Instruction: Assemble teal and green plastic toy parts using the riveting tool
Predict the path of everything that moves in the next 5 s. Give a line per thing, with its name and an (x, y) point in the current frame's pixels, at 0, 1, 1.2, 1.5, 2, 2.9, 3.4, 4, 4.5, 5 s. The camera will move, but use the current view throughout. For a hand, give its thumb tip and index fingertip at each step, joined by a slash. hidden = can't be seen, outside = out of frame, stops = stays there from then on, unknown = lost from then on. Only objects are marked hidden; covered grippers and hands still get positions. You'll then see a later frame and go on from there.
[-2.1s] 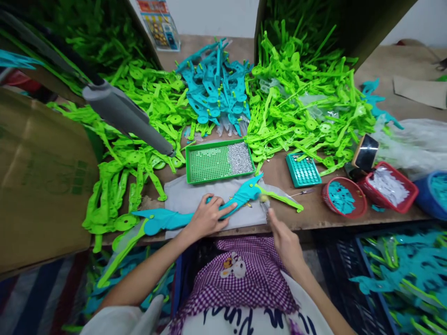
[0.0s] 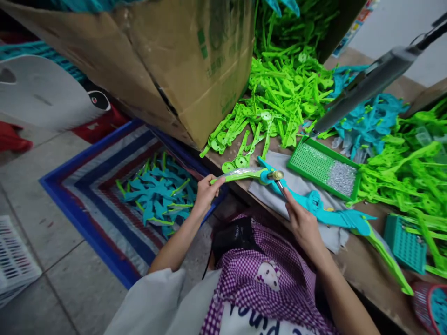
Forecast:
small hammer with black handle: (285, 197) (282, 198) (277, 196) (260, 198) (290, 169) (295, 176) stops
teal toy bow with green limbs: (314, 205) (320, 214) (320, 215) (320, 212) (316, 216) (294, 194) (299, 191) (318, 174) (339, 168) (344, 171)
left hand: (224, 178)/(218, 185) (231, 182)/(224, 188) (232, 181)/(224, 188) (232, 181)/(224, 187) (232, 190)/(226, 181) (249, 158)/(237, 122) (302, 191)/(302, 182) (317, 155)/(311, 153) (293, 147)/(293, 142) (335, 174)/(356, 157)
right hand: (287, 207)/(285, 189) (282, 209)/(280, 190) (280, 208)/(275, 190) (268, 210)/(260, 192) (287, 169)/(281, 158) (309, 202)/(307, 190) (351, 223)/(362, 205) (389, 217)/(393, 205) (417, 204)/(424, 193) (425, 210)/(434, 199)

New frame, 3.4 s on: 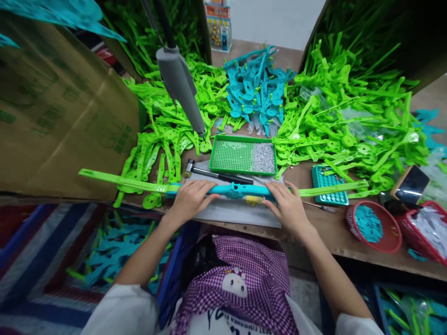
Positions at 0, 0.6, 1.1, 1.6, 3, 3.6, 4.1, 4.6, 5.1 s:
teal toy bow with green limbs: (235, 191) (236, 171) (241, 160) (244, 162) (209, 232) (116, 271) (121, 259) (121, 259) hidden
left hand: (217, 198)/(217, 188) (212, 160)/(207, 161) (170, 170)/(175, 163) (234, 169)/(241, 147) (177, 255)/(177, 241) unknown
right hand: (268, 204)/(268, 184) (291, 183)/(288, 172) (292, 166)/(292, 156) (298, 169)/(296, 158) unknown

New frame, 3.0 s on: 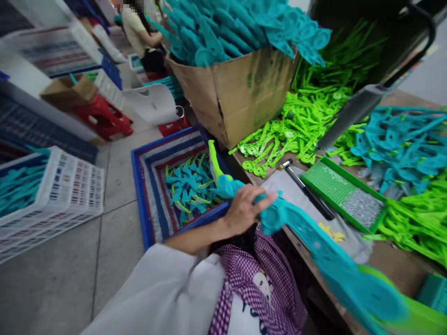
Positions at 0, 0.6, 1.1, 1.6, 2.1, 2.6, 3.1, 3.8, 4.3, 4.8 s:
teal toy bow with green limbs: (274, 214) (197, 184) (200, 180) (200, 180) hidden hidden hidden hidden hidden hidden
teal bow half-shell with wires: hidden hidden hidden hidden (230, 5) outside outside outside outside (422, 214)

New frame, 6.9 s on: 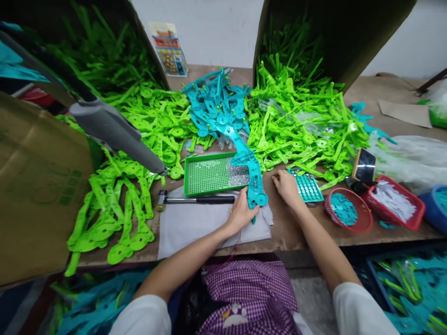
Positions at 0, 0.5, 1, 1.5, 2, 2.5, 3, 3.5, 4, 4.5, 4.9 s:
right hand: (275, 178)/(273, 178) (266, 186)/(270, 185) (269, 199)/(269, 200) (263, 186)/(261, 187) (276, 182)/(272, 177) (296, 177)/(294, 177) (258, 181)/(253, 178) (294, 170)/(293, 168) (282, 174)/(282, 174) (258, 181)/(255, 178) (264, 190)/(258, 177)

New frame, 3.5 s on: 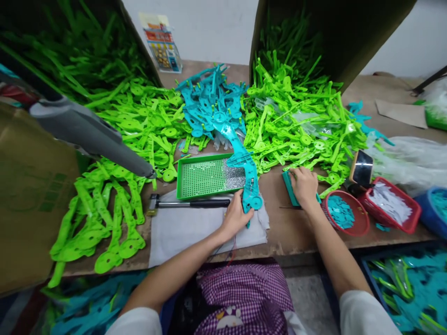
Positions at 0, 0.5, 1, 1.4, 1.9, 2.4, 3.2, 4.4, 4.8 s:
teal bow half-shell with wires: (240, 157) (240, 158) (241, 159) (241, 157) (258, 155) (249, 234) (229, 225) stops
left hand: (251, 209)/(245, 190) (252, 209)/(246, 191) (252, 209)/(247, 190) (252, 210)/(246, 190) (258, 222)/(251, 186) (270, 274)/(278, 264) (269, 240)/(264, 240) (186, 272)/(188, 273) (222, 248)/(223, 251)
right hand: (290, 171)/(290, 170) (278, 176)/(278, 176) (253, 184)/(250, 181) (260, 193)/(254, 180) (272, 185)/(269, 178) (280, 233)/(270, 225) (268, 240)/(267, 236) (284, 221)/(285, 213) (236, 262)/(237, 247)

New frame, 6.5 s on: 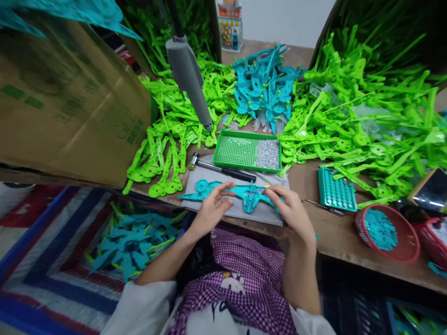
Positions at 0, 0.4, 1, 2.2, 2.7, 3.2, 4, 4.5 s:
left hand: (234, 199)/(233, 185) (237, 196)/(236, 195) (245, 194)/(245, 201) (244, 194)/(245, 200) (243, 194)/(246, 198) (244, 195)/(247, 199) stops
right hand: (263, 189)/(258, 193) (272, 200)/(268, 204) (263, 203)/(266, 210) (268, 203)/(271, 213) (265, 203)/(268, 213) (265, 202)/(270, 205) (264, 199)/(264, 199) (263, 199)/(264, 200)

